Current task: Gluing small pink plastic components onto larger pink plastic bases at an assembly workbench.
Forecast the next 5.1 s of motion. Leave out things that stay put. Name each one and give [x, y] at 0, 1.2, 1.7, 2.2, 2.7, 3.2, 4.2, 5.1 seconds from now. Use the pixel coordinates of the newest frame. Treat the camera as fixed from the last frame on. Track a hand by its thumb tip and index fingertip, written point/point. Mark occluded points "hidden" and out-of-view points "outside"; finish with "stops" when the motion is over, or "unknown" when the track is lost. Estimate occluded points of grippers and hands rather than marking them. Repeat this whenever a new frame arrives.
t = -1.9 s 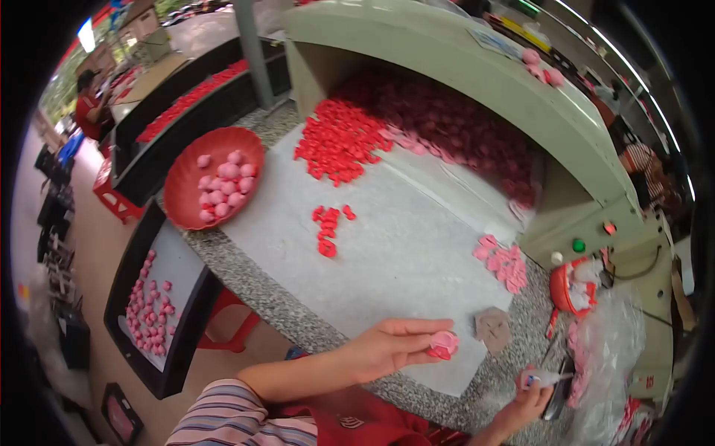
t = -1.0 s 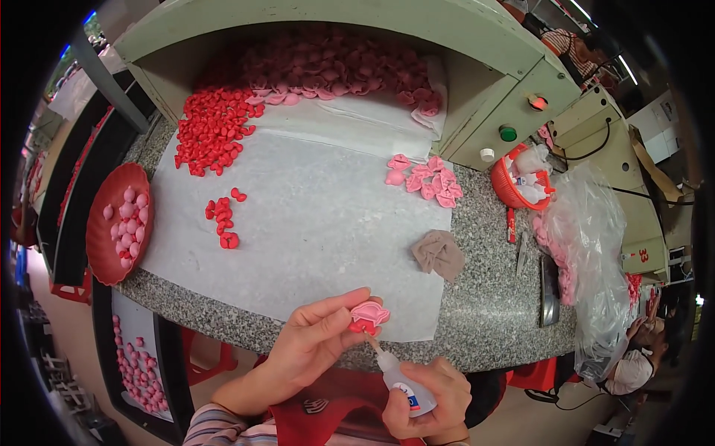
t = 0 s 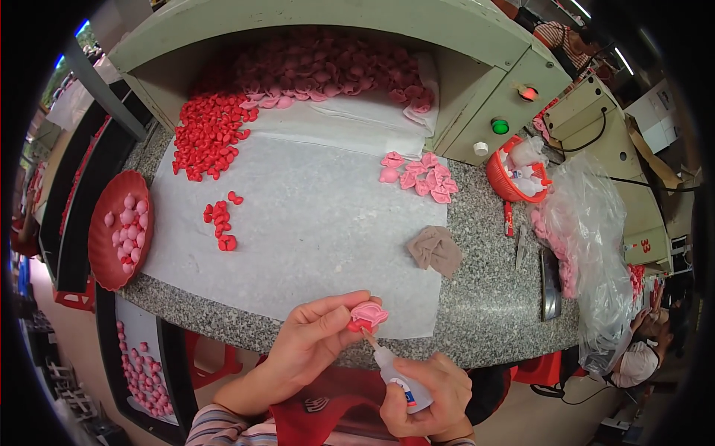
pink toy base with red feet: hidden hidden [366, 320] [359, 317] [356, 316] hidden hidden [352, 310]
small glue bottle: [403, 382] [403, 383] [410, 377] [418, 371] [420, 370] [424, 372] [406, 375] [405, 378]
right hand: [394, 380]/[404, 358] [393, 377]/[403, 357] [396, 372]/[410, 353] [404, 368]/[418, 348] [408, 370]/[422, 348] [414, 372]/[424, 351] [402, 377]/[405, 356] [398, 379]/[403, 359]

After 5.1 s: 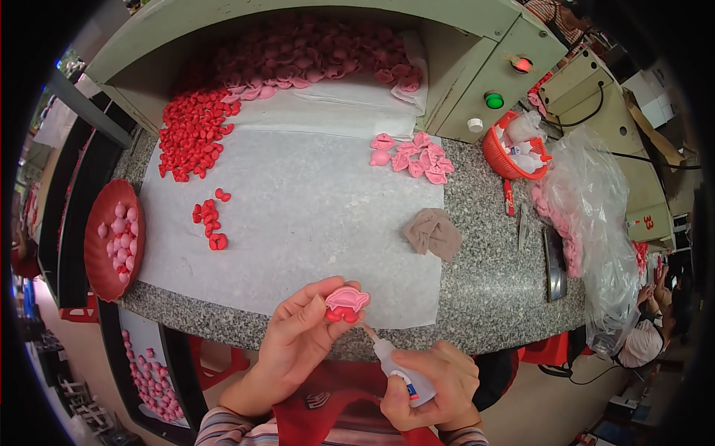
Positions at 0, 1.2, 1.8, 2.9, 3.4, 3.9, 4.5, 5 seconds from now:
pink toy base with red feet: [346, 303] [353, 309] hidden [349, 297] [338, 292] [344, 294] [361, 302] [367, 315]
small glue bottle: [404, 375] [393, 381] [391, 380] [511, 234] stops
pink domed plastic shell: hidden hidden hidden hidden [427, 230] [391, 255] [375, 302] [375, 317]
grey-brown rag: [432, 233] [432, 233] [432, 233] [432, 233] [475, 240] stops
right hand: [399, 374]/[402, 354] [386, 381]/[388, 360] [387, 381]/[388, 362] [440, 186]/[446, 169] [427, 233]/[432, 219] [403, 266]/[404, 249] [384, 311]/[391, 292] [381, 328]/[387, 312]

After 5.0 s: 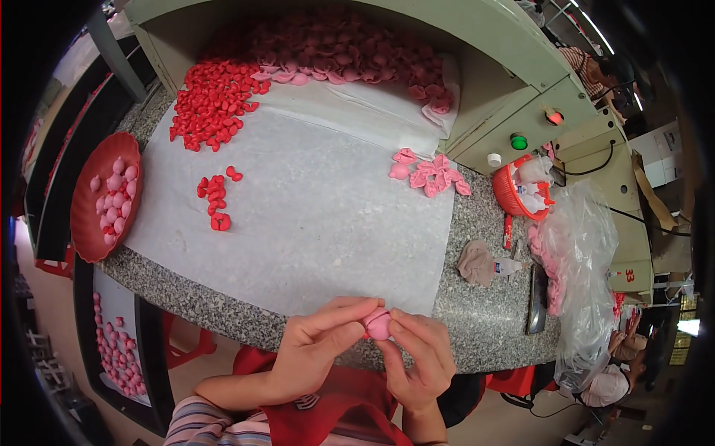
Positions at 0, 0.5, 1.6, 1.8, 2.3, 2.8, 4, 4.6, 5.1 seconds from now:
pink toy base with red feet: [372, 323] [378, 327] [376, 330] [376, 329] [378, 337] [376, 340] [375, 345] stops
pink domed plastic shell: [380, 327] [384, 333] [383, 333] [383, 332] [383, 341] [380, 344] [377, 350] stops
left hand: [354, 328]/[372, 302] [362, 342]/[378, 312] [369, 346]/[381, 312] [372, 345]/[384, 312] [368, 347]/[386, 322] [365, 347]/[385, 328] [365, 353]/[381, 338] [361, 355]/[379, 334] [357, 345]/[369, 329]
right hand: [382, 337]/[393, 323] [382, 342]/[397, 331] [382, 341]/[396, 330] [380, 339]/[394, 332] [375, 343]/[391, 344] [372, 346]/[387, 347] [373, 354]/[384, 356] [369, 355]/[386, 353] [365, 360]/[388, 356]

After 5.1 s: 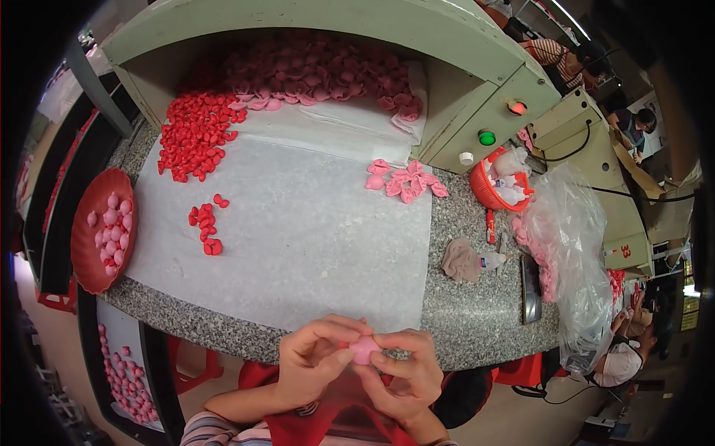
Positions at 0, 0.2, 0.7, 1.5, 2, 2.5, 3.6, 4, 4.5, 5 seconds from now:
pink toy base with red feet: [362, 348] [364, 353] [360, 350] [344, 342] [345, 339] [349, 343] [348, 355] [361, 379] [373, 357] [371, 362]
pink domed plastic shell: [364, 351] [366, 357] [361, 354] [347, 344] [347, 342] [351, 345] [356, 349] [357, 371] [364, 356] [362, 362]
left hand: [346, 348]/[355, 332] [349, 358]/[354, 348] [341, 352]/[347, 348] [322, 337]/[331, 331] [325, 340]/[332, 332] [333, 342]/[335, 338] [331, 355]/[352, 315] [350, 396]/[385, 365] [375, 374]/[379, 343] [373, 373]/[371, 348]
right hand: [356, 362]/[375, 355] [356, 368]/[375, 361] [353, 363]/[391, 344] [352, 357]/[366, 350] [352, 352]/[365, 345] [343, 357]/[370, 349] [366, 357]/[347, 333] [384, 361]/[347, 349] [356, 412]/[375, 303] [339, 393]/[351, 324]

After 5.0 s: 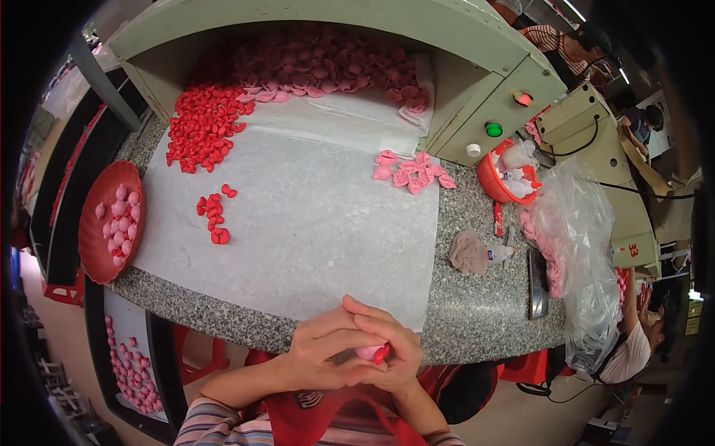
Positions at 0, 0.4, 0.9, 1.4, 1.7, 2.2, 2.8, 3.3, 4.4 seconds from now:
pink toy base with red feet: [375, 351] [355, 331] [354, 348] [349, 344] [353, 340] [355, 341] [359, 332] [359, 335] [366, 346]
pink domed plastic shell: [366, 351] [348, 325] [345, 339] [357, 338] [358, 333] [363, 334] [365, 326] [355, 330] [356, 346]
left hand: [377, 363]/[375, 337] [356, 342]/[363, 314] [357, 369]/[367, 341] [343, 353]/[362, 321] [338, 342]/[362, 314] [341, 339]/[367, 318] [349, 334]/[368, 315] [337, 328]/[356, 309] [362, 370]/[370, 326]
right hand: [342, 382]/[356, 313] [320, 350]/[357, 298] [310, 357]/[364, 284] [374, 340]/[350, 298] [361, 351]/[342, 304] [364, 345]/[346, 307] [361, 341]/[345, 300] [359, 356]/[345, 303] [329, 390]/[373, 278]

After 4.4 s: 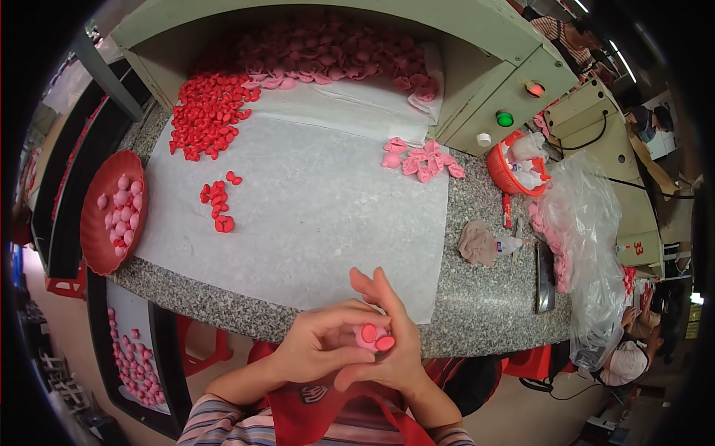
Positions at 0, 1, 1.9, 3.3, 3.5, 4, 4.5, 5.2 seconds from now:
pink toy base with red feet: [374, 338] [370, 342] [368, 345] [367, 351] [368, 350] [367, 332] [356, 308] [351, 306]
pink domed plastic shell: [364, 338] [359, 340] [356, 340] [356, 346] [356, 345] [358, 331] [354, 316] [350, 314]
left hand: [369, 363]/[379, 317] [364, 358]/[377, 335] [362, 357]/[374, 338] [362, 367]/[375, 345] [366, 372]/[374, 346] [364, 354]/[373, 316] [347, 321]/[366, 295] [337, 318]/[357, 294]
right hand: [335, 384]/[382, 267] [333, 343]/[352, 295] [325, 344]/[349, 300] [328, 346]/[347, 307] [329, 346]/[349, 304] [323, 350]/[361, 279] [323, 344]/[376, 264] [359, 322]/[370, 318]

